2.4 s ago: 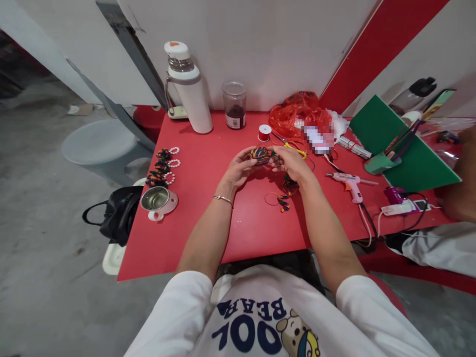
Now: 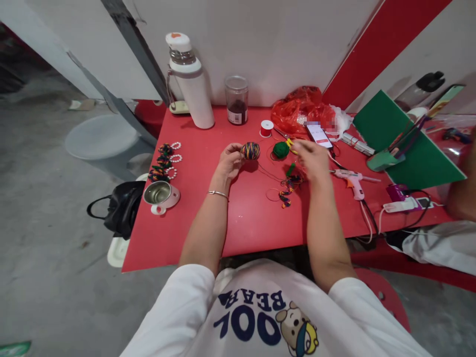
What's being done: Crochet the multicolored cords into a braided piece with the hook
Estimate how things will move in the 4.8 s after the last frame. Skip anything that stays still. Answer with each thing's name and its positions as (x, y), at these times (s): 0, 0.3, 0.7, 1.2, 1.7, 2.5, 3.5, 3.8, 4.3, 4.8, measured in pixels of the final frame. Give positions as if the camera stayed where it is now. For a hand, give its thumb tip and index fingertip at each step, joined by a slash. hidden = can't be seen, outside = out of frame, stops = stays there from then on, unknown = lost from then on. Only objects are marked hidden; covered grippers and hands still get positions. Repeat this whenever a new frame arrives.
multicolored cord ball: (251, 151) (249, 151) (241, 154) (237, 144) (237, 141) stops
green yarn ball: (280, 150) (280, 150) (280, 150) (280, 150) (280, 150) (280, 150) (287, 151) (282, 144) (278, 140) (278, 140)
left hand: (244, 156)/(240, 148) (243, 155)/(239, 148) (241, 153)/(238, 146) (243, 157)/(235, 138) (239, 148)/(240, 138) (250, 144)/(250, 146) (280, 161)/(282, 150) (278, 151)/(282, 139) (281, 168)/(280, 171) (285, 175)/(283, 176)
right hand: (296, 146)/(294, 144) (269, 151)/(271, 157) (279, 139)/(281, 149) (282, 132)/(280, 141) (263, 140)/(264, 148) (270, 139)/(267, 136) (301, 166)/(298, 163) (301, 162)/(297, 161) (296, 168)/(294, 168) (310, 154)/(307, 155)

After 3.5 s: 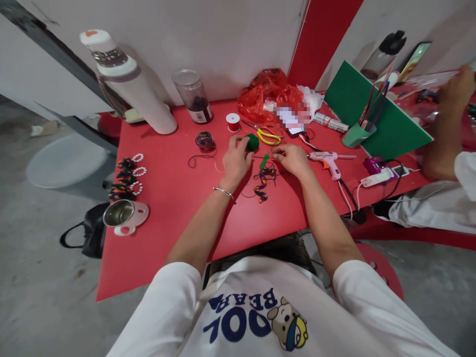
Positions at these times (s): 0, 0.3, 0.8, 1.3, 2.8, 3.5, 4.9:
green yarn ball: (252, 143) (249, 136) (243, 133) stops
green-handled crochet hook: (264, 162) (264, 162) (264, 162) (265, 161) (253, 154) (257, 142) (261, 139)
multicolored braided cord piece: (262, 184) (262, 184) (262, 184) (262, 184) (252, 176) (253, 166) (248, 160)
left hand: (252, 154)/(252, 142) (250, 144)/(251, 130) (254, 162)/(255, 164) (260, 168)/(259, 169) (242, 158)/(245, 156) (250, 148)/(244, 142) (246, 135)/(249, 137)
right hand: (275, 155)/(272, 153) (274, 151)/(271, 150) (271, 159)/(270, 158) (282, 141)/(279, 143) (264, 154)/(259, 151) (269, 145)/(265, 147) (270, 145)/(265, 133)

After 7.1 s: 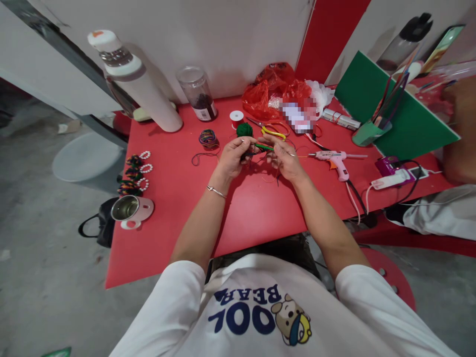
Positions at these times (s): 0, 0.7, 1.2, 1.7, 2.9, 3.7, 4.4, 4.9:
green-handled crochet hook: (263, 147) (264, 149) (264, 147) (274, 152) (291, 142) (273, 175) (270, 183) (243, 181)
multicolored braided cord piece: (248, 159) (253, 163) (255, 162) (258, 167) (268, 158) (251, 188) (254, 194) (247, 190)
left hand: (253, 136)/(253, 142) (245, 134)/(241, 134) (262, 145)/(259, 147) (265, 147)/(259, 153) (257, 158)/(253, 159) (254, 174)/(254, 168) (254, 180)/(254, 179) (242, 171)/(234, 182)
right hand: (272, 143)/(261, 137) (268, 146)/(264, 143) (269, 144)/(264, 142) (268, 146)/(268, 151) (289, 134)/(281, 144) (263, 167)/(262, 178) (260, 177)/(261, 188) (270, 180)/(270, 172)

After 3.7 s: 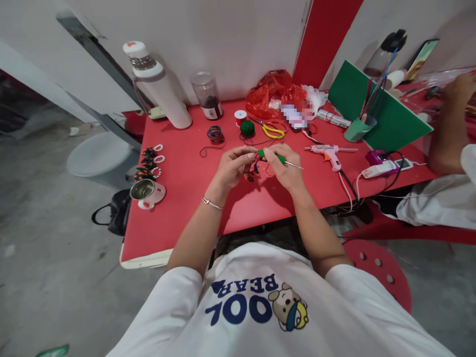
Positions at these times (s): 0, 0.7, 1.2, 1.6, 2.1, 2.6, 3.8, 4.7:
green-handled crochet hook: (272, 157) (270, 166) (246, 168) (254, 167) (252, 159) (258, 152) (258, 145) (258, 145)
left hand: (256, 156)/(256, 153) (256, 162)/(256, 164) (245, 158)/(238, 169) (248, 155)/(242, 165) (252, 160)/(247, 161) (248, 153)/(244, 152) (246, 151)/(244, 157) (246, 154)/(245, 159)
right hand: (264, 148)/(262, 161) (261, 160)/(261, 172) (270, 165)/(269, 159) (257, 179)/(262, 158) (253, 155)/(259, 166) (256, 144)/(256, 155) (250, 160)/(250, 161) (251, 159)/(251, 160)

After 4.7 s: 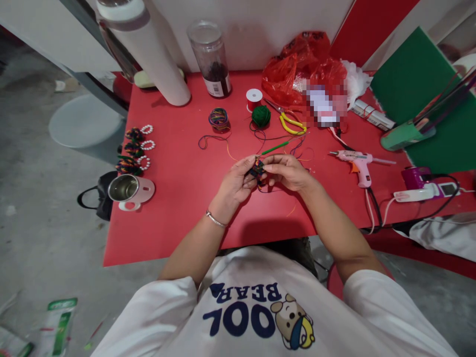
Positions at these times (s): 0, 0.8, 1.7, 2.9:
green-handled crochet hook: (275, 148) (277, 149) (279, 152) (284, 156)
left hand: (257, 156)/(256, 162) (260, 155)/(257, 163) (262, 155)/(259, 163) (265, 163)/(259, 159)
right hand: (264, 168)/(263, 164) (263, 166)/(263, 164) (263, 165)/(261, 164) (277, 146)/(266, 158)

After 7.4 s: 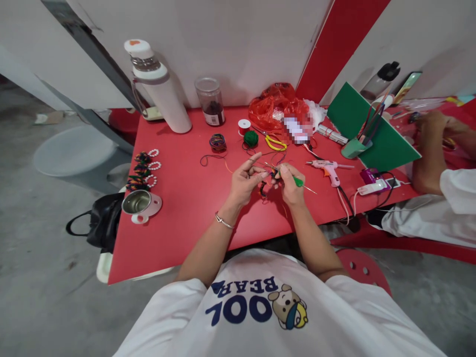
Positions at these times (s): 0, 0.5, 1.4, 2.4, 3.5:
green-handled crochet hook: (295, 179) (293, 181) (294, 179) (280, 190) (283, 192)
multicolored braided cord piece: (269, 181) (267, 184) (265, 186) (258, 188) (264, 183)
left hand: (270, 174)/(262, 154) (269, 180)/(263, 157) (264, 184)/(262, 163) (259, 180)/(261, 170) (270, 180)/(263, 161)
right hand: (281, 166)/(275, 179) (277, 171)/(273, 184) (275, 177)/(274, 188) (266, 189)/(262, 185) (270, 181)/(267, 186)

